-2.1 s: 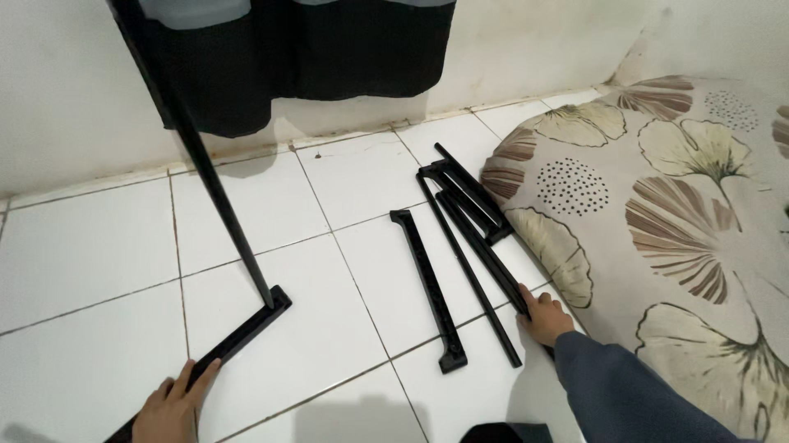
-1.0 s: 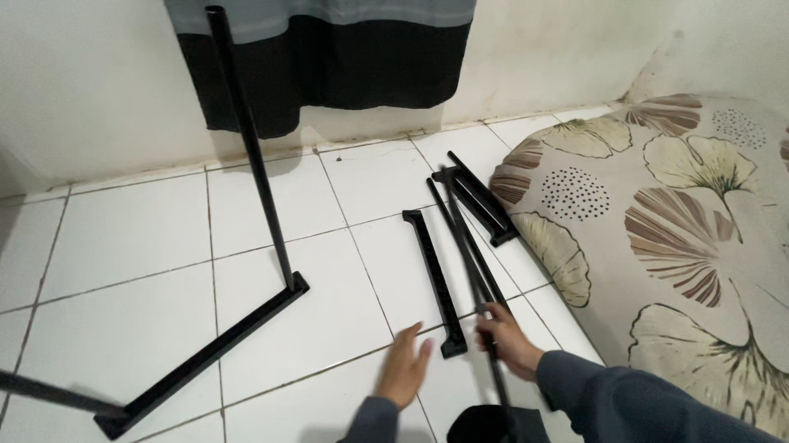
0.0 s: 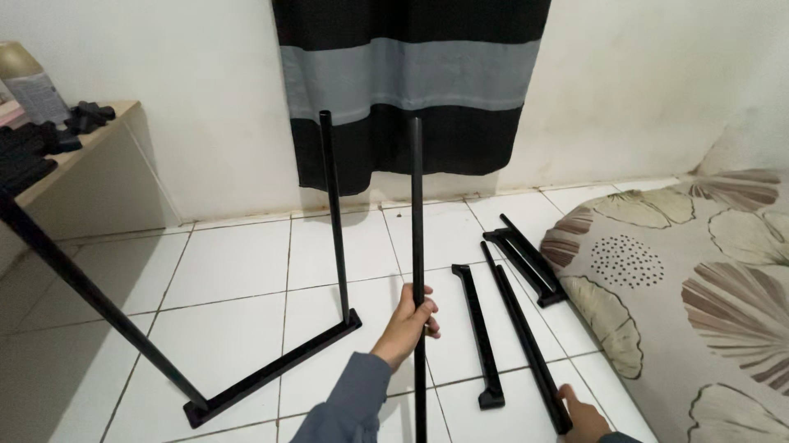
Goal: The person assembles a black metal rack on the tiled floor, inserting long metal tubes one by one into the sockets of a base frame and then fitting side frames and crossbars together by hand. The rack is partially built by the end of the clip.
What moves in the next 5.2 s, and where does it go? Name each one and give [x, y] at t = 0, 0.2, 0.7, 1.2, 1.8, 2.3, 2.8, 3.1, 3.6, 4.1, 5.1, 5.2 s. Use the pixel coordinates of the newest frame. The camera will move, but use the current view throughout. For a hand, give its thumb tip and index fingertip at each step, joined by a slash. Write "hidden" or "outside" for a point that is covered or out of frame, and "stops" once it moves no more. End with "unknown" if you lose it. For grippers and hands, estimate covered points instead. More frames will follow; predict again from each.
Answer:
black base frame with two end tubes: [274, 368] [274, 368] [274, 368] [274, 368] [274, 368] [274, 368] [274, 368] [274, 368] [274, 368] [274, 368] [299, 359] [304, 359]
long black metal tube: [419, 289] [420, 280] [429, 293] [393, 269] [401, 286] [413, 282] [425, 281] [344, 296] [328, 255] [383, 250] [322, 247] [326, 249]
long black metal tube: [534, 345] [549, 351] [450, 259] [472, 233] [425, 278] [447, 286] [462, 279] [492, 294] [498, 305] [455, 295] stops
left hand: [429, 302]/[432, 294] [426, 297]/[433, 288] [435, 301]/[441, 285] [403, 288]/[407, 264] [417, 328]/[419, 309] [416, 329]/[421, 310] [423, 330]/[428, 312] [365, 312]/[369, 314] [337, 310]/[341, 311] [343, 299]/[346, 281] [258, 384]/[272, 365] [267, 386]/[281, 365]
right hand: [558, 436]/[556, 397] [560, 400]/[570, 396] [456, 355]/[444, 350] [473, 331]/[458, 330] [438, 367]/[434, 357] [434, 357]/[436, 349] [437, 356]/[438, 344] [498, 327]/[507, 326] [497, 378]/[512, 361] [366, 304]/[356, 270] [293, 275]/[301, 270] [300, 276]/[309, 271]

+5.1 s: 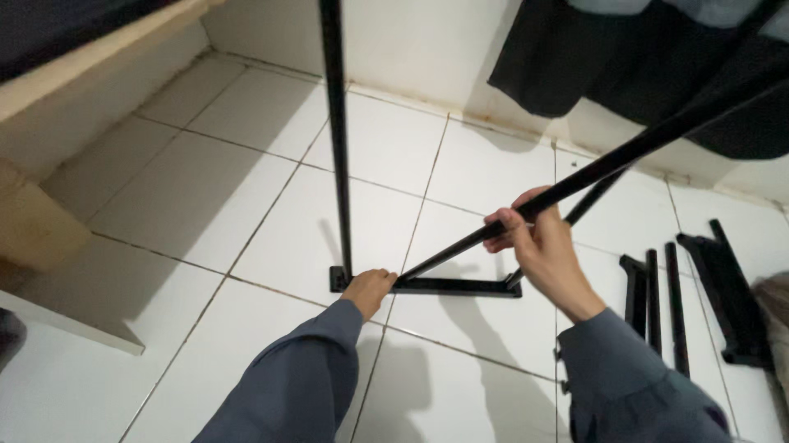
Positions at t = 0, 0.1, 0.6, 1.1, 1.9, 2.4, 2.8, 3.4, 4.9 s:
black base frame with two end tubes: [425, 285] [431, 287] [459, 318] [469, 331] [467, 326] [470, 327] [469, 327] [470, 328] [463, 337]
long black metal tube: [561, 191] [562, 195] [585, 191] [559, 179] [579, 218] [588, 207] [579, 200] [601, 204] [579, 221]
left hand: [375, 287]/[393, 275] [383, 293]/[402, 280] [403, 315]/[429, 304] [443, 338]/[448, 303] [452, 322]/[445, 312] [446, 323]/[448, 312] [445, 323]/[443, 316] [447, 324]/[447, 311] [446, 333]/[453, 323]
right hand: [506, 209]/[513, 206] [512, 213]/[521, 211] [524, 232]/[532, 227] [503, 250]/[510, 238] [623, 120]/[639, 34] [636, 114]/[672, 29] [636, 91]/[668, 59] [662, 90]/[657, 124] [733, 42]/[627, 85]

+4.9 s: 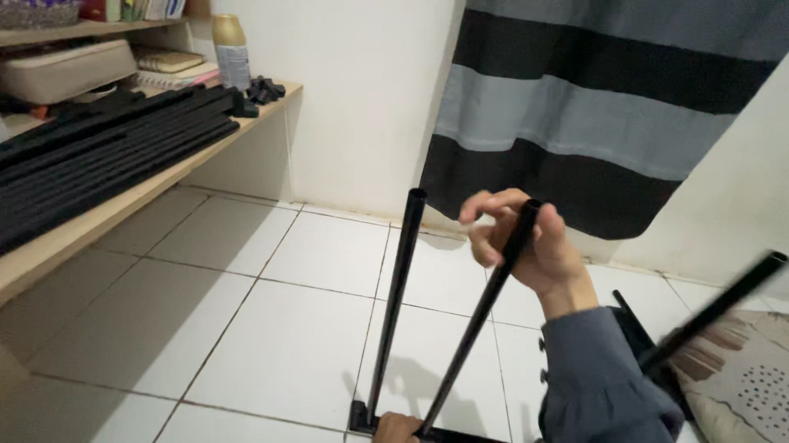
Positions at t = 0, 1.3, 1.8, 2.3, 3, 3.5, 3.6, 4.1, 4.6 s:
black base frame with two end tubes: [438, 436] [458, 437] [458, 438] [450, 435] [450, 422] [459, 436] stops
long black metal tube: [481, 314] [504, 313] [505, 292] [486, 311] [495, 302] [525, 285] [518, 293] [525, 295] [515, 294]
left hand: [419, 434]/[424, 421] [427, 434]/[433, 417] [426, 435]/[430, 419] [423, 435]/[428, 421] [432, 432]/[425, 412] outside/[434, 424] outside/[432, 426] [435, 435]/[430, 409] [433, 441]/[426, 418]
right hand: [540, 191]/[490, 217] [499, 250]/[488, 273] [555, 210]/[529, 250] [532, 241]/[501, 269] [523, 250]/[494, 267] [584, 159]/[536, 204] [557, 173]/[513, 214] [586, 196]/[529, 242] [573, 208]/[508, 235]

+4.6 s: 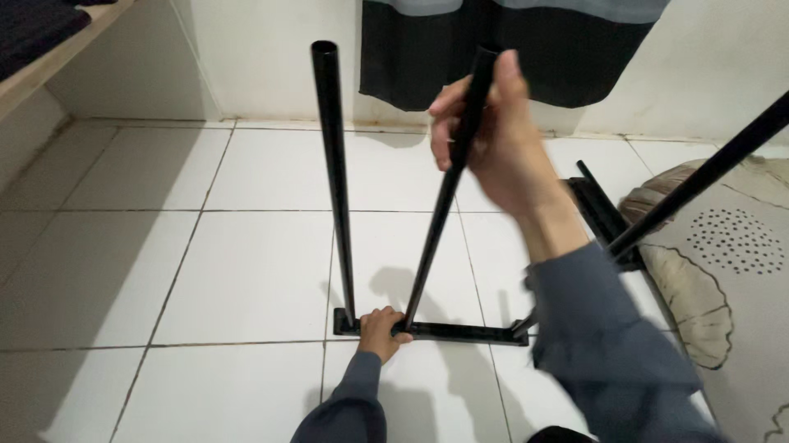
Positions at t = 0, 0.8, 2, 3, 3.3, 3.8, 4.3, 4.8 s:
long black metal tube: [449, 191] [459, 193] [465, 152] [450, 190] [446, 183] [444, 176] [420, 189] [417, 206]
left hand: [412, 339]/[404, 321] [422, 338]/[414, 321] [424, 337]/[413, 320] [469, 176]/[462, 197] [469, 196]/[456, 228] [465, 166]/[458, 178] [461, 172]/[434, 189] [472, 203]/[408, 142]
right hand: [510, 62]/[436, 118] [530, 92]/[467, 147] [511, 2]/[479, 73] [449, 324]/[458, 287] [458, 338]/[451, 315] [447, 339]/[443, 316] [446, 347]/[438, 317] [440, 337]/[429, 307]

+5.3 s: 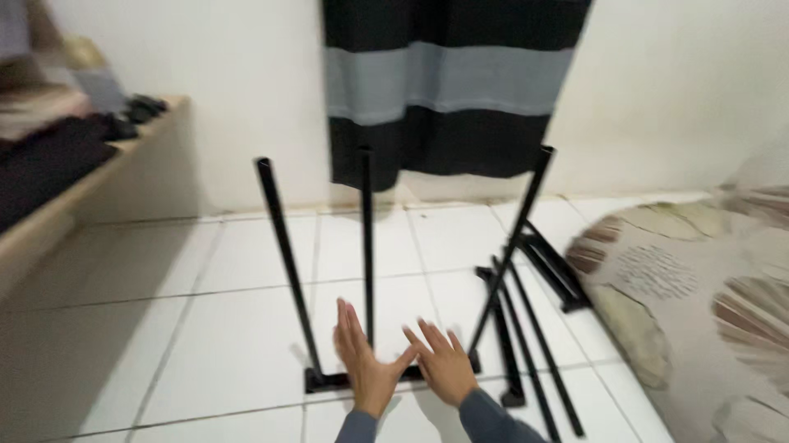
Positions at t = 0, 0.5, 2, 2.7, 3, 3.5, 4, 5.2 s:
long black metal tube: [544, 345] [544, 345] [560, 351] [608, 355] [578, 369] [592, 304] [589, 330] [596, 315]
long black metal tube: [525, 354] [525, 354] [551, 320] [552, 344] [569, 353] [576, 309] [546, 319] [579, 313]
left hand: [426, 346]/[359, 305] [463, 430]/[476, 382] [533, 376]/[523, 368] [543, 395]/[557, 405] [560, 390]/[578, 402] [568, 387]/[577, 378] [537, 400]/[533, 379] [536, 406]/[532, 384]
right hand: [422, 360]/[409, 329] [525, 408]/[520, 396] [565, 418]/[567, 406] [585, 419]/[578, 408] outside/[563, 422] [557, 428]/[565, 398] [539, 418]/[550, 374] [645, 245]/[608, 216]

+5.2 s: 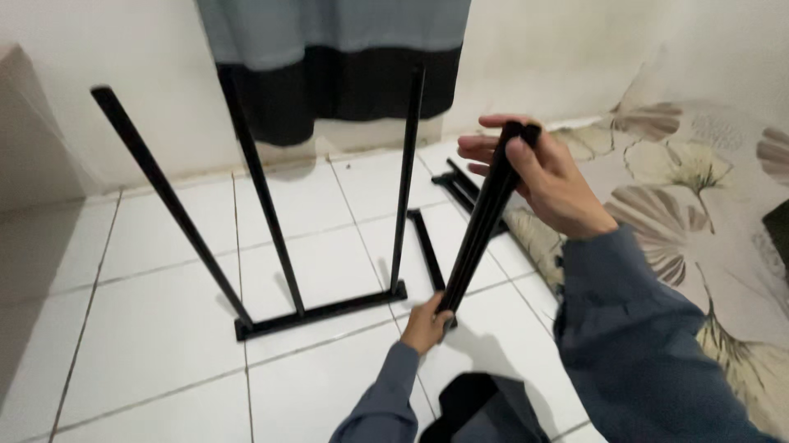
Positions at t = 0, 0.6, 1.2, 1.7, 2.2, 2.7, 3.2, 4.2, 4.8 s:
black base frame with two end tubes: [322, 313] [322, 313] [322, 313] [322, 313] [322, 313] [322, 313] [310, 305] [307, 304] [311, 313]
long black metal tube: [491, 224] [561, 236] [504, 232] [454, 247] [381, 232] stops
long black metal tube: [476, 224] [428, 212] [461, 225] [399, 209] [423, 166] [352, 177] [355, 177] [332, 176] [297, 184]
left hand: [450, 314]/[447, 296] [430, 309]/[429, 307] [415, 311]/[406, 316] [361, 303]/[361, 304] [375, 267]/[370, 259] [349, 321]/[343, 294] [342, 304]/[339, 295] [346, 301]/[342, 296] [342, 315]/[337, 306]
right hand: [514, 145]/[487, 122] [712, 127]/[676, 137] [580, 261]/[560, 264] [471, 314]/[475, 296] [452, 69]/[421, 98] [363, 101]/[367, 127] [371, 105]/[374, 134] [327, 109]/[324, 98] [297, 112]/[285, 83]

